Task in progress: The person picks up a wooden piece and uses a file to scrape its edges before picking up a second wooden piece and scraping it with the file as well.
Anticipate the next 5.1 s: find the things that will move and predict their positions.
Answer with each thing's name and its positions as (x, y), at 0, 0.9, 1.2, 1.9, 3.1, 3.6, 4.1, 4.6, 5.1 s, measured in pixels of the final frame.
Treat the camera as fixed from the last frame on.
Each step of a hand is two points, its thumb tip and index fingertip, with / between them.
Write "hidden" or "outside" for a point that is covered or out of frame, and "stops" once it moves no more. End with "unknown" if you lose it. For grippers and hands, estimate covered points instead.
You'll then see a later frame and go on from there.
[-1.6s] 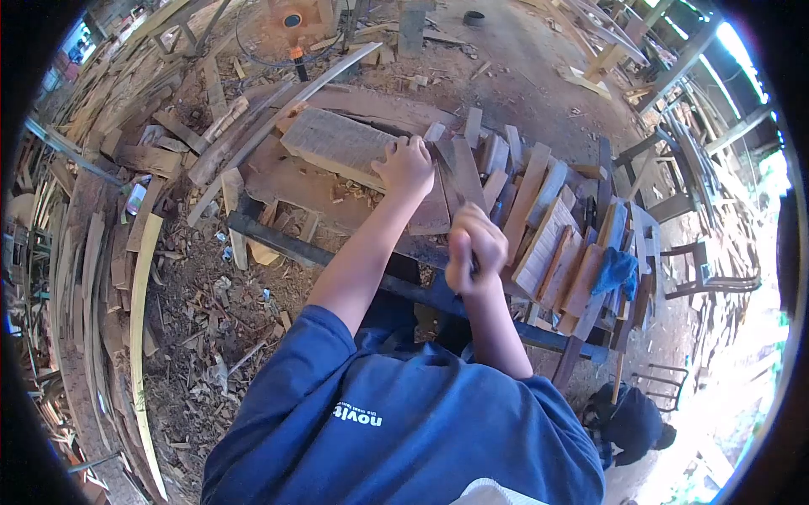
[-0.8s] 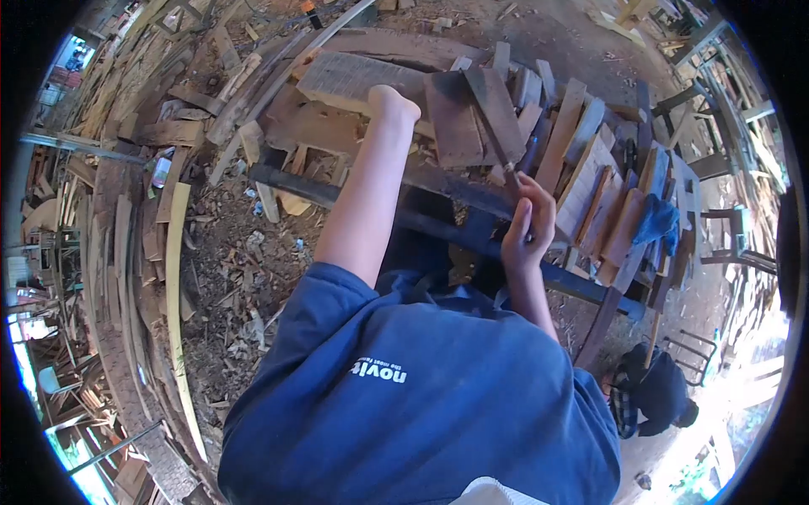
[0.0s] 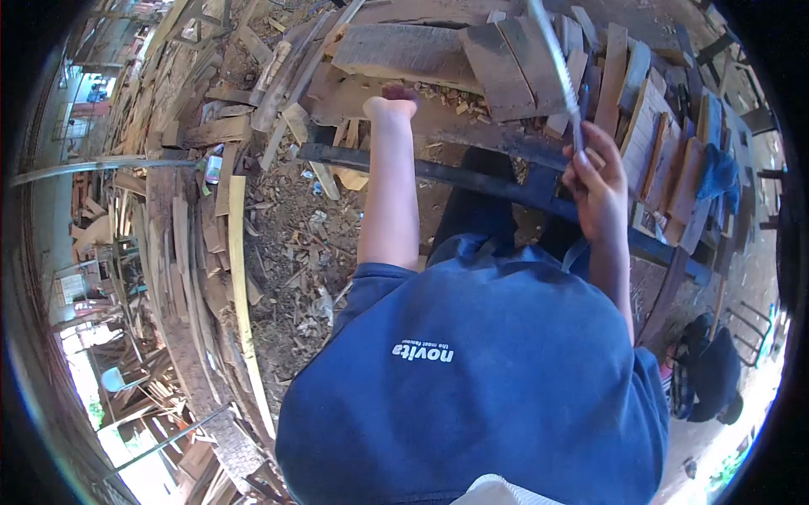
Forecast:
long metal file with dark handle: (565, 83) (528, 67) (528, 67) (528, 67) (528, 67) (528, 67) (528, 67) (528, 67) (533, 72)
left hand: (375, 96)/(380, 86) (371, 92)/(375, 84) (396, 77)/(398, 66) (395, 87)/(399, 80) (408, 110)/(408, 109) (389, 98)/(398, 84) (374, 103)/(372, 99) (380, 86)/(380, 84) (451, 12)/(459, 15)
right hand: (578, 154)/(584, 125) (576, 111)/(572, 90) (480, 191)/(438, 165) (517, 232)/(480, 202) (472, 243)/(450, 233) (465, 237)/(447, 223) (480, 193)/(439, 163) (478, 240)/(454, 229) (563, 127)/(567, 103)

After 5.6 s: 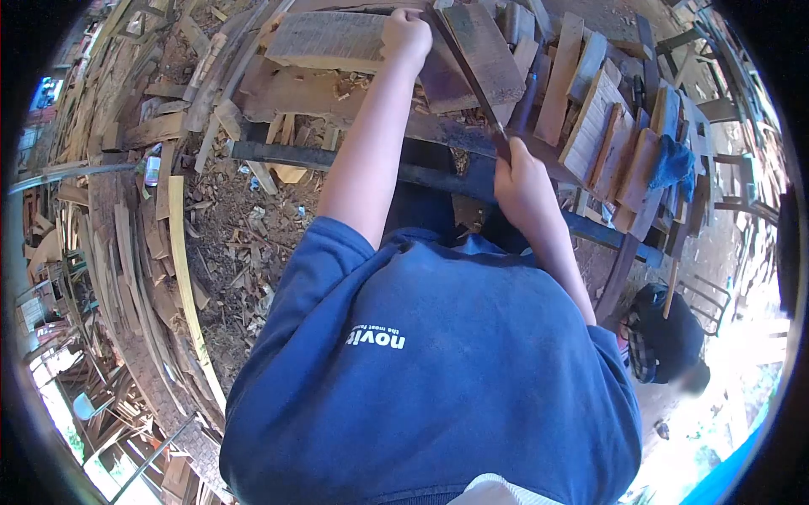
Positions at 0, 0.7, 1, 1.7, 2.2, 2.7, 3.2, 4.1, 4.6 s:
left hand: (414, 14)/(416, 15) (385, 15)/(383, 7) (386, 17)/(387, 11) outside outside outside outside outside outside
right hand: (506, 161)/(509, 151) (510, 176)/(514, 124) (522, 174)/(518, 119) (497, 161)/(496, 112) (496, 194)/(502, 140) (507, 208)/(508, 156) (493, 165)/(498, 111) (503, 199)/(509, 143) (503, 192)/(504, 137)

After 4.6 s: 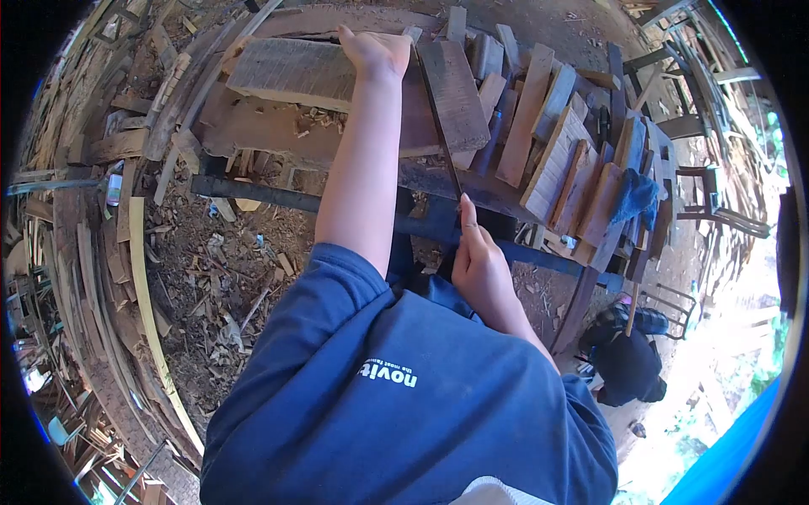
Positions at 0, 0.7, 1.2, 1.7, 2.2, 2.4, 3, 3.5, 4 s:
long metal file with dark handle: (447, 154) (448, 150) (455, 157) (464, 168) (454, 141) (465, 164) (488, 173) (444, 210) (412, 237)
left hand: (339, 21)/(363, 15) (340, 21)/outside (336, 32)/(366, 13) (333, 24)/(364, 2) (335, 16)/outside (342, 20)/(371, 6) (221, 138)/(214, 130) (251, 134)/(246, 127) (258, 123)/(253, 117)
right hand: (464, 245)/(467, 192) (462, 232)/(467, 176) (468, 251)/(473, 196) (481, 265)/(486, 209) (472, 234)/(473, 178) (489, 261)/(494, 209) (488, 242)/(498, 210) (462, 257)/(454, 269) (457, 245)/(457, 262)

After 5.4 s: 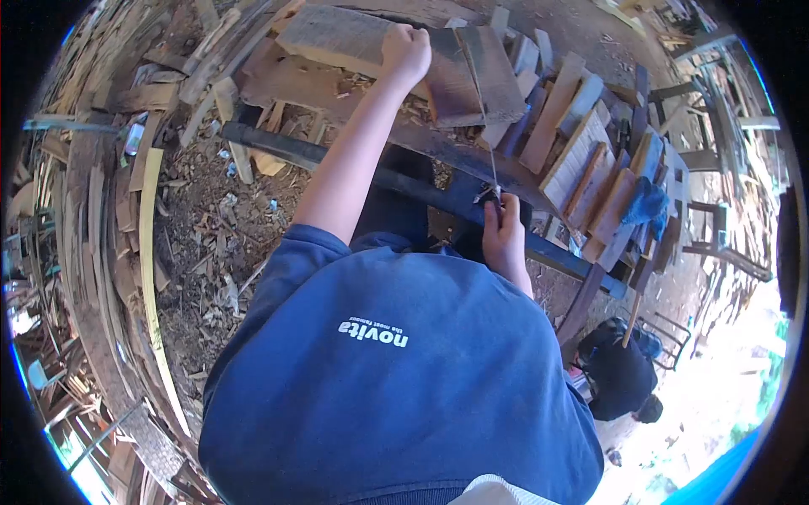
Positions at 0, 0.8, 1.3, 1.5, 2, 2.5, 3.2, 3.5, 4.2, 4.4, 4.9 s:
long metal file with dark handle: (490, 151) (480, 127) (481, 158) (485, 143) (544, 129) (540, 79) (499, 59) (493, 106) (522, 27) (507, 27) (512, 18)
wide dark brown wooden block: (470, 76) (472, 78) (480, 75) (475, 73) (510, 64) (498, 44) (487, 34) (487, 38) (479, 30) stops
left hand: (421, 31)/(411, 32) (440, 34)/(427, 32) (473, 118)/(479, 83) (453, 107)/(466, 74) (485, 90)/(479, 42) (456, 14)/(457, 6) (443, 11)/(447, 0) stops
right hand: (490, 204)/(496, 199) (473, 175)/(481, 175) (480, 222)/(483, 218) (483, 213)/(490, 204) (562, 204)/(566, 174) (569, 158)/(565, 106) (499, 124)/(511, 89) (480, 174)/(501, 154) (533, 74)/(547, 59) (524, 76)/(536, 62) (550, 45)/(552, 57)

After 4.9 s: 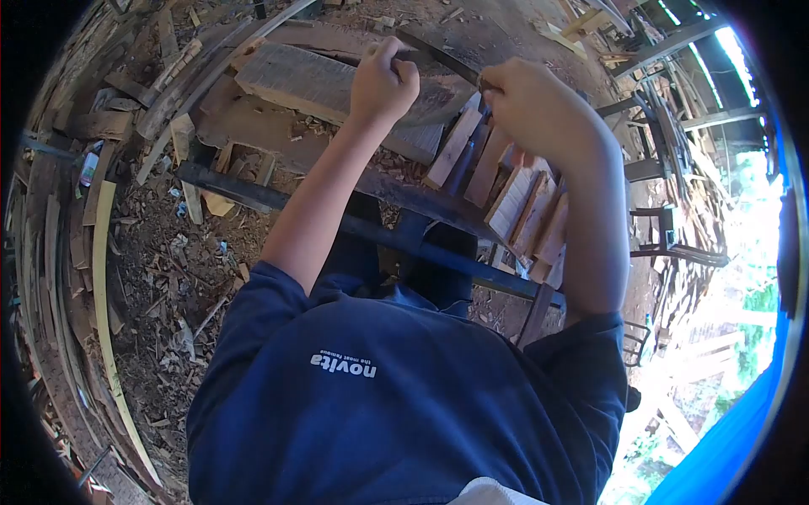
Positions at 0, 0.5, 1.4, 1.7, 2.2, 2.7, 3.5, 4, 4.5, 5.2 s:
long metal file with dark handle: (465, 72) (534, 96) (449, 94) (485, 161) (549, 147) (483, 111) (583, 144) (458, 124) (499, 172) (538, 206)
wide dark brown wooden block: (430, 81) (430, 87) (446, 87) (443, 86) (437, 88) (430, 81) (434, 84) (446, 84) (497, 111) (484, 105)
left hand: (402, 61)/(404, 52) (396, 56)/(401, 47) (397, 59)/(403, 50) (399, 61)/(406, 53) (397, 59)/(403, 49) (398, 63)/(403, 55) (398, 60)/(404, 51) (397, 60)/(399, 53) (449, 112)/(425, 76) (437, 108)/(424, 66)
right hand: (499, 97)/(499, 107) (594, 134)/(575, 111) (440, 150)/(463, 114) (504, 252)/(514, 213) (585, 240)/(583, 190) (515, 165)/(508, 128) (527, 171)/(548, 150) (467, 186)/(475, 176) (487, 241)/(494, 230) (523, 250)/(536, 245)

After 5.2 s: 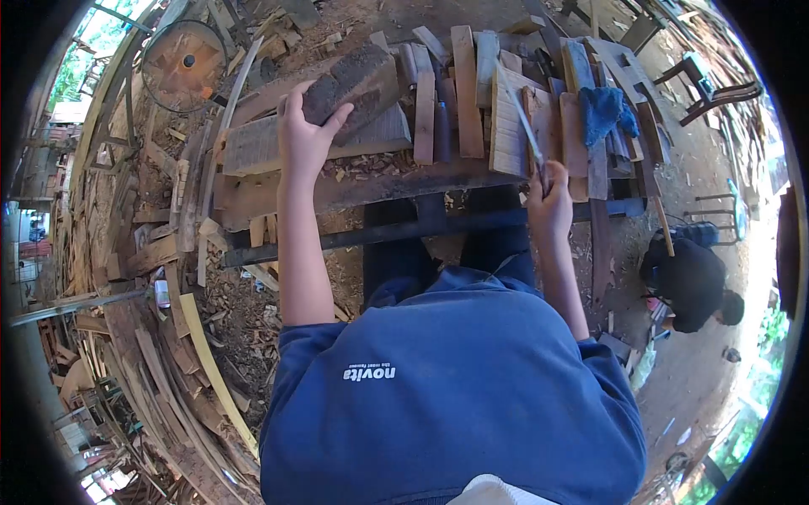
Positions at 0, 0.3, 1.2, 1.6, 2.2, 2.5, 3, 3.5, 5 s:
long metal file with dark handle: (526, 126) (527, 96) (524, 104) (521, 98) (525, 100) (523, 98) (537, 132) (570, 188) (453, 133)
wide dark brown wooden block: (350, 88) (342, 87) (224, 117) (174, 166) (193, 168) (191, 181) (205, 183) stops
narrow brown wooden piece: (511, 62) (511, 62) (511, 62) (511, 62) (511, 62) (511, 62) (511, 62) (514, 66) (353, 113)
left hand: (351, 108)/(316, 85) (338, 96)/(307, 84) (234, 136)/(205, 126) (188, 169)/(165, 162) (212, 161)/(201, 143) (215, 161)/(202, 145) (392, 104)/(380, 90) (561, 84)/(551, 66) (320, 146)/(300, 153)
right hand: (536, 178)/(548, 165) (534, 146)/(542, 130) (526, 172)/(524, 153) (524, 172)/(524, 153) (528, 173)/(526, 155) (528, 158)/(532, 149) (543, 176)/(554, 164) (551, 214)/(553, 220) (467, 186)/(472, 168)

